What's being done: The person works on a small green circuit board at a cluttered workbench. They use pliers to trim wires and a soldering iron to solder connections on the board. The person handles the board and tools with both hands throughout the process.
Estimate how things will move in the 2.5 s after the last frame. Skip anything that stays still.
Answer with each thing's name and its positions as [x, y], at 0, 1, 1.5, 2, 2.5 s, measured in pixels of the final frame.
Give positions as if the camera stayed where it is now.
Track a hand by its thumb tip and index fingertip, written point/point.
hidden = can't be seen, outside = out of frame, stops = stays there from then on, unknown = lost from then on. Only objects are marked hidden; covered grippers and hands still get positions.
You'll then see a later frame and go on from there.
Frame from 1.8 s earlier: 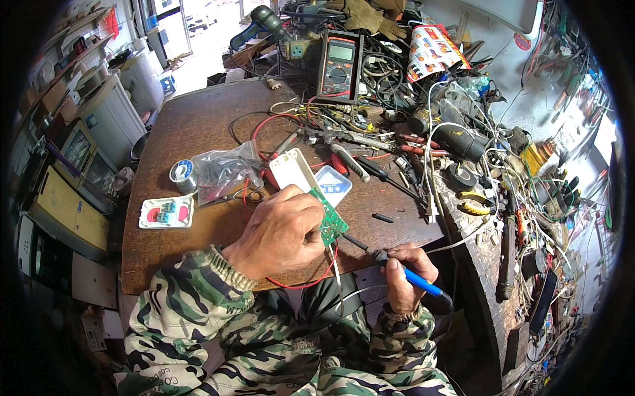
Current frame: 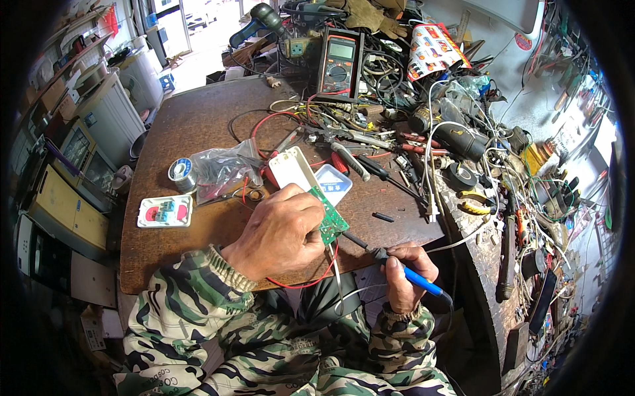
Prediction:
left hand: [312, 229]/[315, 220] [311, 229]/[314, 220] [312, 229]/[315, 220] [313, 229]/[314, 220] [311, 235]/[304, 232]

